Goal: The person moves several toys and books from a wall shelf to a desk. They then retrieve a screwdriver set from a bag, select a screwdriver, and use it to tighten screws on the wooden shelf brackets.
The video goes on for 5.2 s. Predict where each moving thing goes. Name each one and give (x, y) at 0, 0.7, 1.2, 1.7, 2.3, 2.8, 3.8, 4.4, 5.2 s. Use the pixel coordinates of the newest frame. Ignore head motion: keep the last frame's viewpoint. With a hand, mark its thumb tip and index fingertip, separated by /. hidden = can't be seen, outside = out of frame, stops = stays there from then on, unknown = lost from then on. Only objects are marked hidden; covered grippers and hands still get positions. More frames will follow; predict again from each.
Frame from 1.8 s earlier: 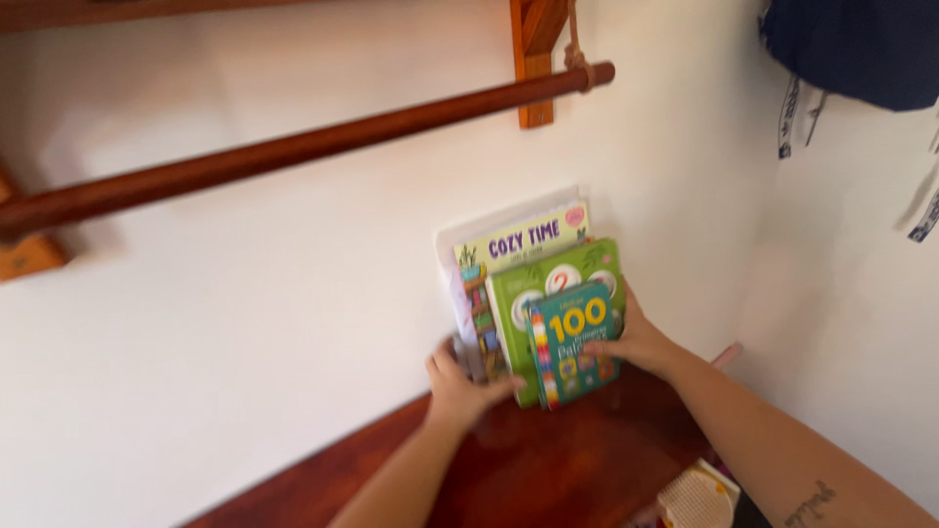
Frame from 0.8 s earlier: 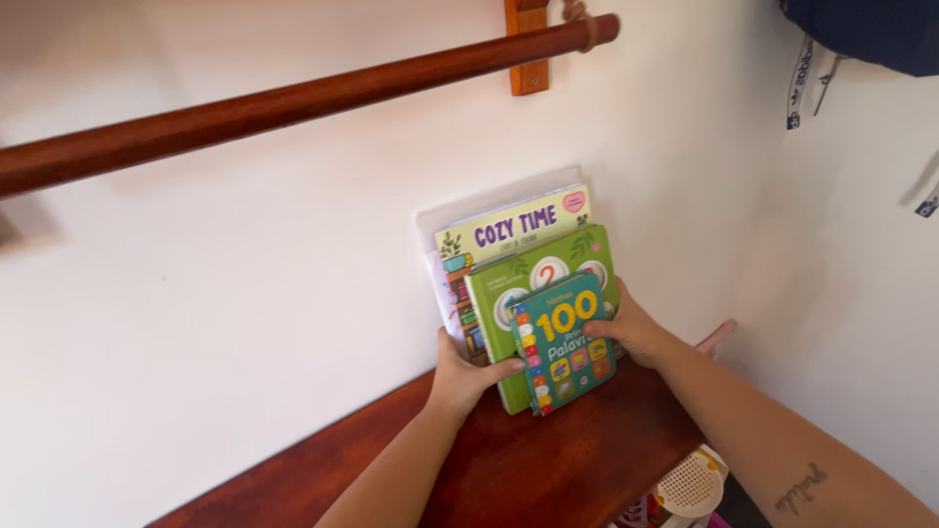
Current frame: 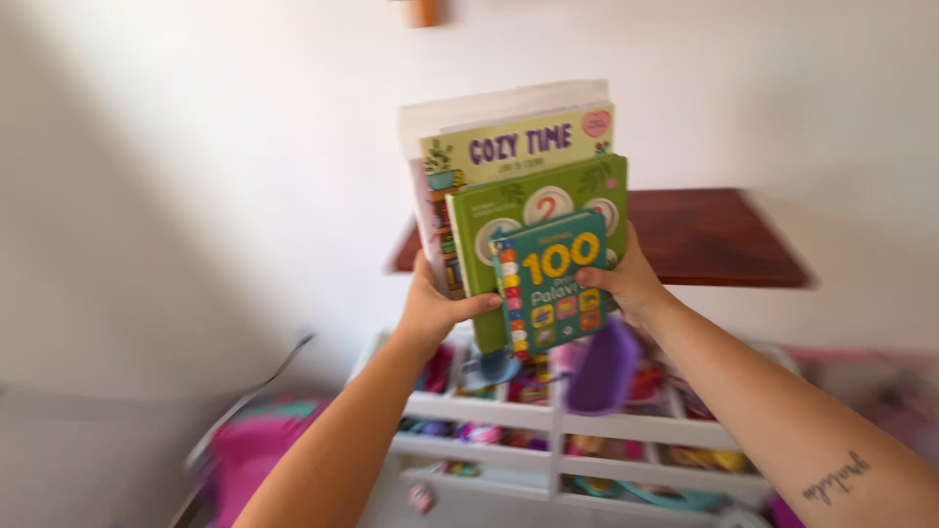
stack of children's books: (519, 227) outside hidden hidden hidden hidden hidden hidden hidden
left hand: (496, 301)/(457, 245) outside unknown
right hand: (579, 275)/(598, 215) outside unknown

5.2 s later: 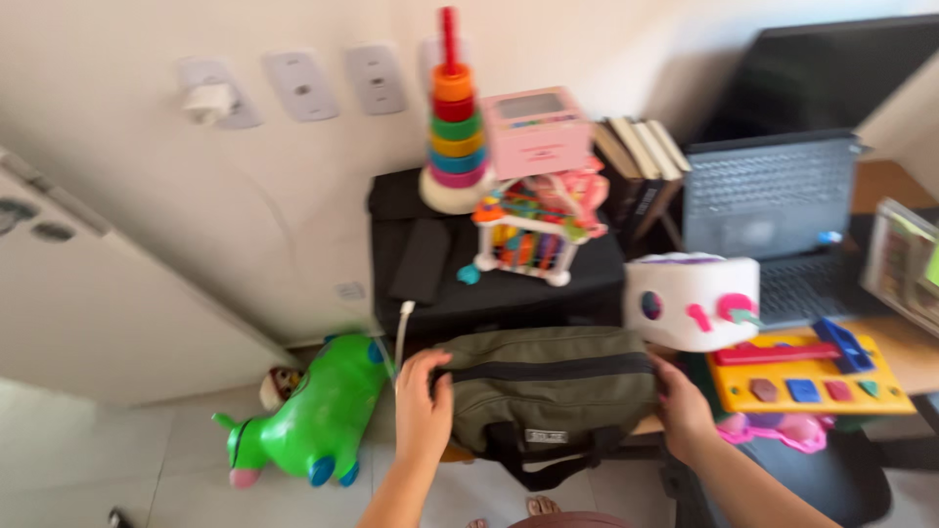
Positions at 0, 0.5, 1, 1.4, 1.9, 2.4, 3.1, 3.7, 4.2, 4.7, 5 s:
olive green zip bag: (546, 396) (513, 393) (528, 415) (515, 421) (505, 415) (526, 397) (499, 384) (491, 399) (501, 402) (480, 427) (480, 427)
clear plastic case lid: hidden hidden hidden hidden hidden (519, 396) (503, 397) (512, 397) (517, 423) (493, 334) (486, 326)
black screwdriver bit holder: hidden hidden hidden hidden hidden (573, 399) (545, 397) (570, 401) (575, 419) (519, 381) (508, 373)
left hand: (449, 379)/(448, 361) (642, 382)/(638, 372) (615, 375)/(612, 375) (449, 390)/(451, 393) (375, 423)/(387, 407) (463, 432)/(464, 331) (472, 452)/(475, 400) (461, 475)/(461, 450) (475, 403)/(473, 356) (480, 391)/(486, 357) (484, 390)/(477, 342)
right hand: (662, 373)/(646, 359) (647, 374)/(649, 381) (628, 398)/(639, 381) (552, 424)/(547, 389) (509, 434)/(499, 419) (540, 501)/(521, 492) (553, 423)/(535, 375) (563, 425)/(553, 383) (578, 441)/(552, 398) (546, 369)/(534, 340) (533, 366)/(519, 342)

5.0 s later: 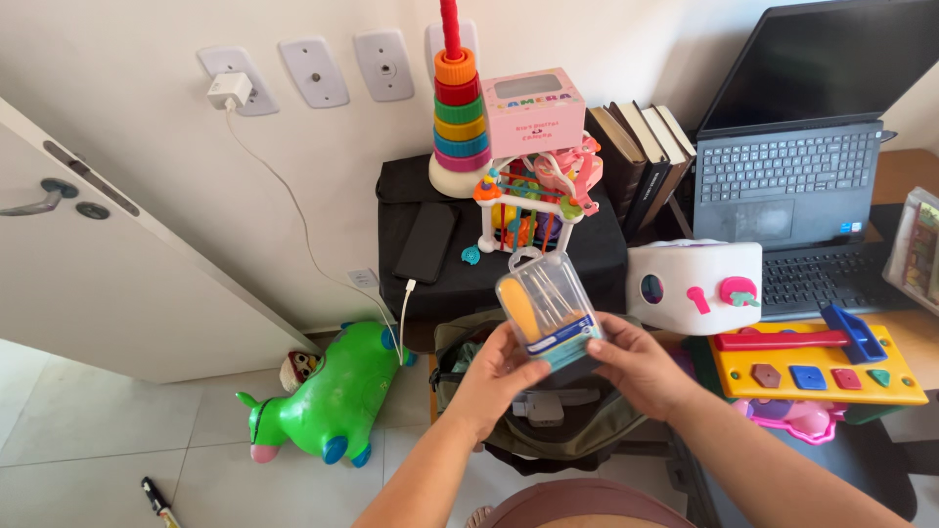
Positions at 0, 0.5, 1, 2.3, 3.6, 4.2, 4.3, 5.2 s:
clear plastic case lid: (544, 304) (534, 314) (529, 321) (499, 301) (540, 309) (558, 335) (563, 333) (551, 325)
black screwdriver bit holder: (568, 349) (537, 360) (523, 368) (476, 363) (535, 388) (541, 392) (543, 394) (542, 383)
yellow screwdriver handle: (518, 309) (509, 315) (500, 319) (481, 319) (560, 332) (573, 369) (578, 367) (566, 344)
left hand: (545, 365)/(535, 320) (537, 372)/(514, 317) (536, 390)/(500, 322) (508, 350)/(474, 319) (483, 328)/(524, 303) (490, 326)/(538, 301) (493, 328)/(541, 299) (500, 326)/(539, 302)
right hand: (591, 344)/(574, 321) (542, 328)/(540, 295) (541, 339)/(544, 292) (506, 334)/(538, 251) (548, 379)/(514, 273) (546, 415)/(540, 273) (552, 409)/(540, 270) (550, 401)/(529, 269)

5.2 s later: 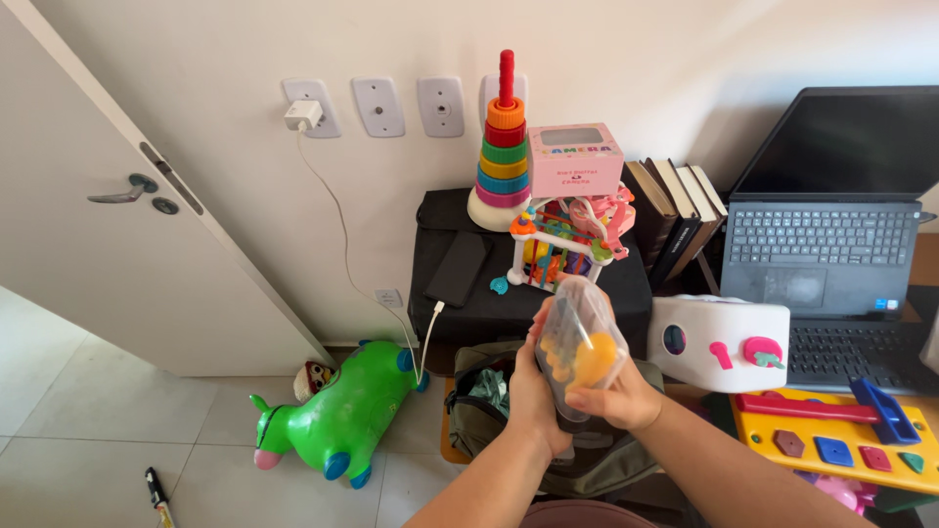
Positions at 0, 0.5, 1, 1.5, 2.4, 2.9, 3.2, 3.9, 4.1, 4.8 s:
clear plastic case lid: (581, 334) (586, 338) (620, 272) (718, 246) (633, 288) (579, 386) (599, 387) stops
black screwdriver bit holder: (566, 393) (562, 392) (551, 381) (541, 390) (525, 402) (524, 401) (530, 396) (523, 362) (509, 354) (536, 282)
yellow screwdriver handle: (593, 361) (576, 351) (577, 360) (546, 369) (509, 375) (510, 364) (523, 355) (556, 332) (548, 324) (572, 249)
left hand: (531, 336)/(570, 319) (524, 337)/(569, 326) (517, 330)/(558, 331) (506, 331)/(541, 337) (502, 341)/(521, 349) (498, 339)/(522, 347) (495, 339)/(529, 346) (477, 328)/(511, 317) (465, 332)/(486, 314) (521, 291)/(530, 259)
right hand: (574, 399)/(566, 281) (570, 399)/(572, 267) (618, 337)/(601, 198) (762, 237)/(711, 214) (631, 327)/(656, 259) (573, 388)/(562, 344) (552, 366)/(551, 356) (569, 327)/(554, 313) (577, 323)/(571, 311) (566, 291)/(568, 272)

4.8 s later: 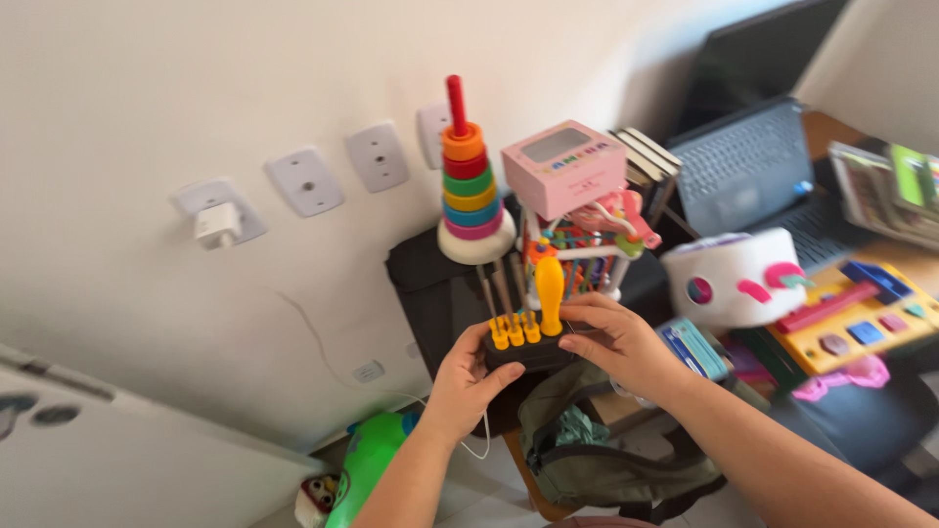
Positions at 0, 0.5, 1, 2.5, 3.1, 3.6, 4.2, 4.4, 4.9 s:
black screwdriver bit holder: (525, 346) (514, 293) (518, 285) outside outside outside (635, 496) (574, 429) (465, 277)
yellow screwdriver handle: (549, 290) (537, 253) (546, 248) outside outside outside (817, 492) (777, 405) (639, 293)
screwdriver bit with yellow collar: hidden hidden hidden hidden hidden outside (695, 479) (653, 395) (568, 303)
left hand: (516, 367)/(503, 320) (511, 313)/(503, 284) (517, 304)/(507, 274) outside outside outside (620, 509)/(658, 462) (574, 450)/(604, 407) (465, 293)/(469, 265)
right hand: (566, 344)/(556, 318) (616, 352)/(608, 341) (579, 288)/(576, 277) outside outside outside (740, 474)/(739, 458) (715, 390)/(724, 377) (600, 288)/(609, 278)

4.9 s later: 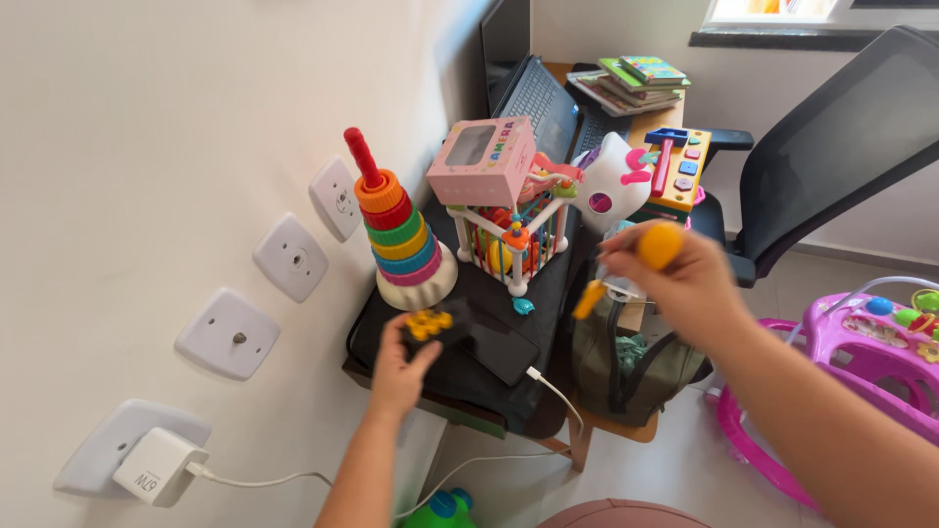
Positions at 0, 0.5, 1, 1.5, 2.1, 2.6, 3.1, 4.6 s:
black screwdriver bit holder: (434, 329) (410, 306) (408, 280) (403, 267) (417, 304) (417, 304) hidden hidden
yellow screwdriver handle: (659, 245) (565, 262) (559, 261) (565, 259) (647, 244) outside outside outside
screwdriver bit with yellow collar: (591, 293) (524, 293) (522, 296) (527, 293) (591, 281) (776, 318) outside outside
left hand: (438, 343)/(420, 312) (420, 319)/(388, 296) (403, 294)/(383, 260) (415, 283)/(378, 249) (594, 305)/(591, 273) (805, 339)/(817, 320) outside outside
right hand: (616, 261)/(616, 247) (535, 277)/(534, 264) (529, 279)/(525, 269) (536, 274)/(534, 261) (613, 253)/(610, 240) outside outside outside

